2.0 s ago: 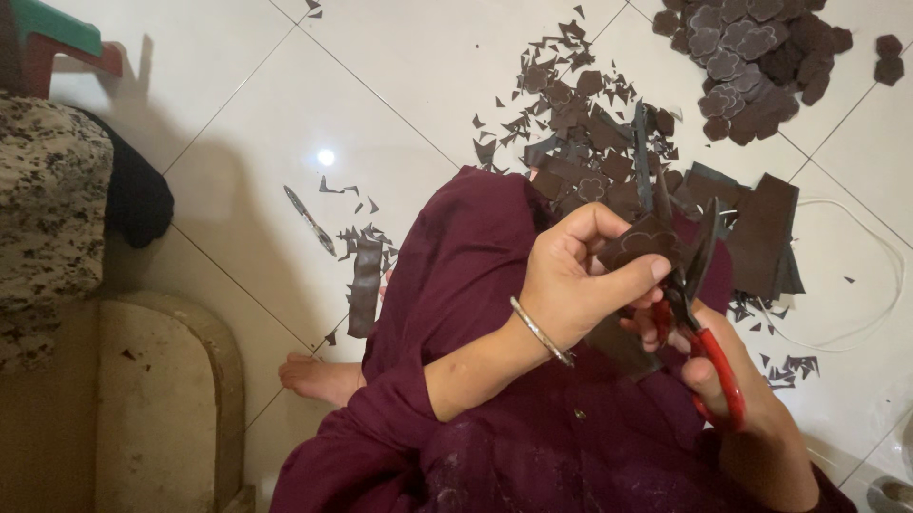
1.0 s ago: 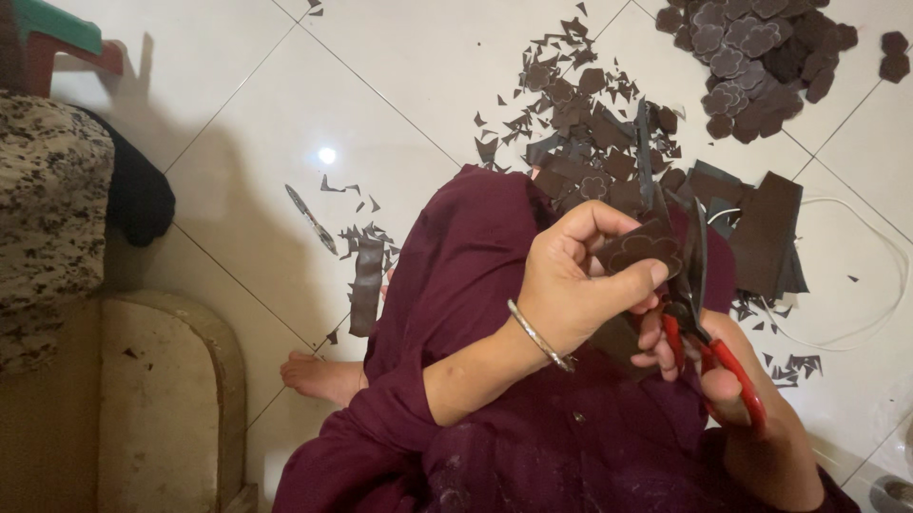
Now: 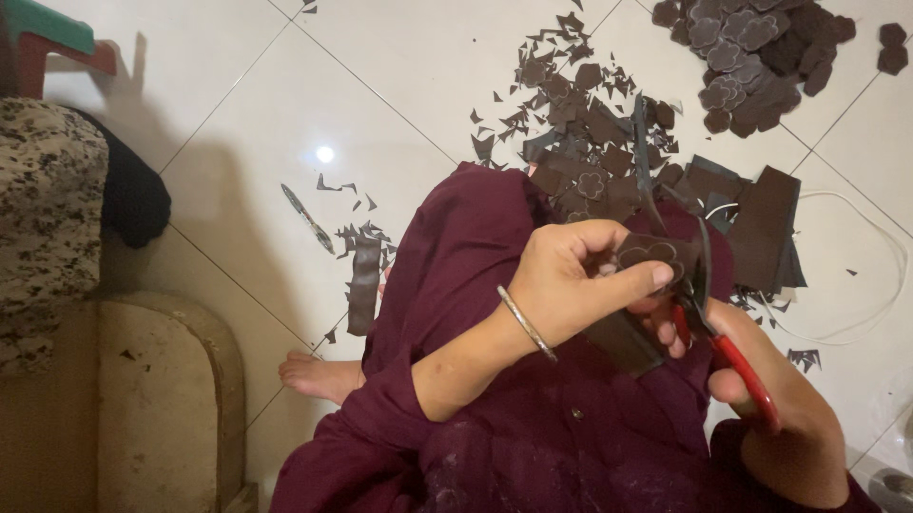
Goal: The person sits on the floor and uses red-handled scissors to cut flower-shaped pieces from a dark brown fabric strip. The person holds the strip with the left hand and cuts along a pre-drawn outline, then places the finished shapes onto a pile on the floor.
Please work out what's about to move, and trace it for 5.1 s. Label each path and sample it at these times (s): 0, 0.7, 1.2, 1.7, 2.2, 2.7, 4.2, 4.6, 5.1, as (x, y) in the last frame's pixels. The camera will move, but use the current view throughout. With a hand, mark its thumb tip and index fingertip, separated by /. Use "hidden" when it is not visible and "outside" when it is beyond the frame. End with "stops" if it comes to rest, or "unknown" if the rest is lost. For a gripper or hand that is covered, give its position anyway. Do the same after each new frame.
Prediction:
right hand: (743, 380)/(639, 307) (749, 377)/(660, 339) (752, 377)/(670, 349) (765, 380)/(684, 358) (755, 375)/(694, 357) (734, 374)/(656, 301) (756, 376)/(663, 337) (750, 376)/(661, 341) (768, 377)/(676, 347)

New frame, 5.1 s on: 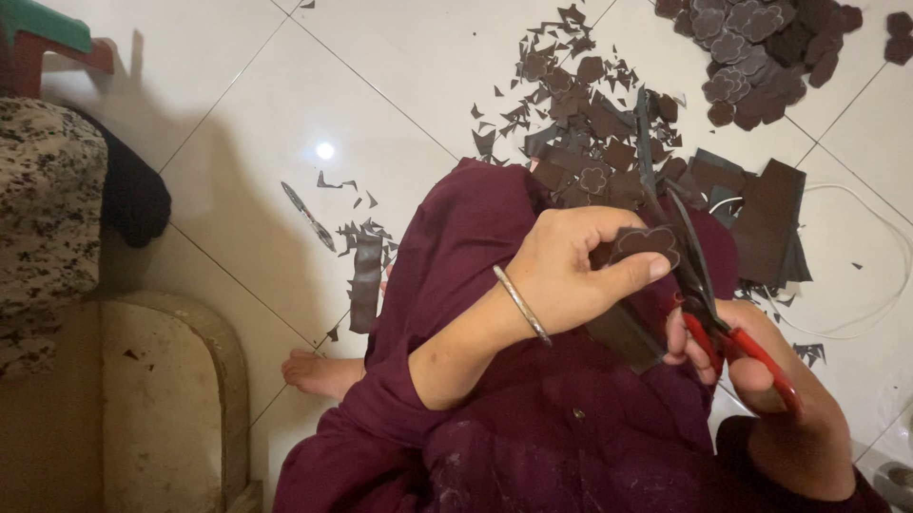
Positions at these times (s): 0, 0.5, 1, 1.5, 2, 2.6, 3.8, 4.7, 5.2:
red-handled scissors: (702, 309) (710, 313) (723, 298) (765, 227) (754, 201) (680, 262) (677, 276) (669, 210) (815, 71)
brown fabric flower piece: (645, 247) (640, 250) (632, 232) (688, 234) (665, 240) (646, 199) (655, 213) (623, 231) hidden
left hand: (659, 265)/(648, 260) (655, 267)/(642, 265) (637, 251)/(630, 253) (651, 234)/(686, 214) (651, 242)/(658, 225) (645, 216)/(635, 183) (651, 230)/(645, 198) (617, 248)/(621, 215) (577, 222)/(576, 189)
right hand: (774, 373)/(680, 342) (776, 367)/(695, 355) (769, 356)/(697, 334) (688, 254)/(686, 236) (696, 230)/(693, 229) (669, 304)/(633, 262) (699, 316)/(630, 298) (640, 232)/(641, 227) (773, 61)/(767, 75)

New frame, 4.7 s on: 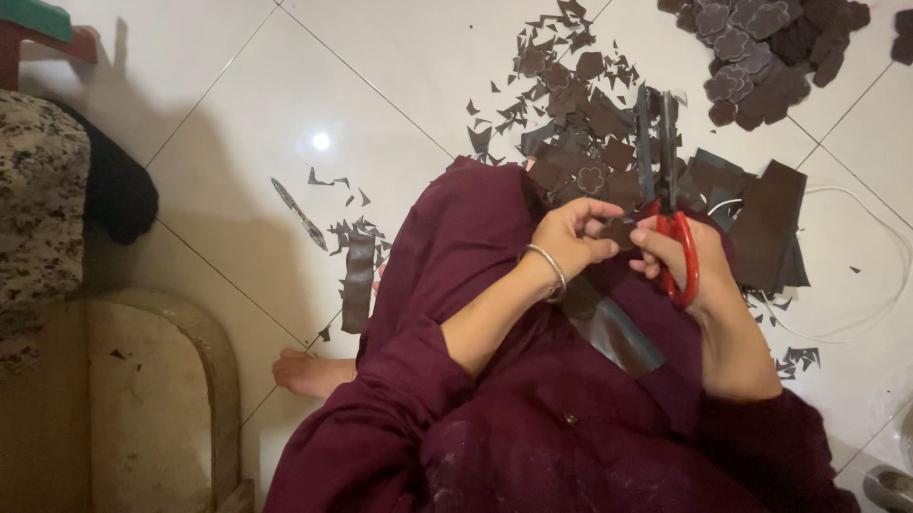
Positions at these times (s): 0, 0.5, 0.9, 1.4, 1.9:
red-handled scissors: (668, 211) (820, 70) (780, 108) (728, 207) (663, 284)
brown fabric flower piece: (591, 180) (591, 180) (596, 162) (640, 169) (677, 263)
left hand: (614, 248)/(618, 214) (575, 220)/(574, 187) (585, 188)/(590, 164) (635, 182)/(628, 169) (655, 236)/(640, 221)
right hand: (638, 233)/(639, 227) (777, 58)/(770, 72) (726, 121)/(732, 132) (708, 219)/(678, 218) (652, 321)/(624, 297)

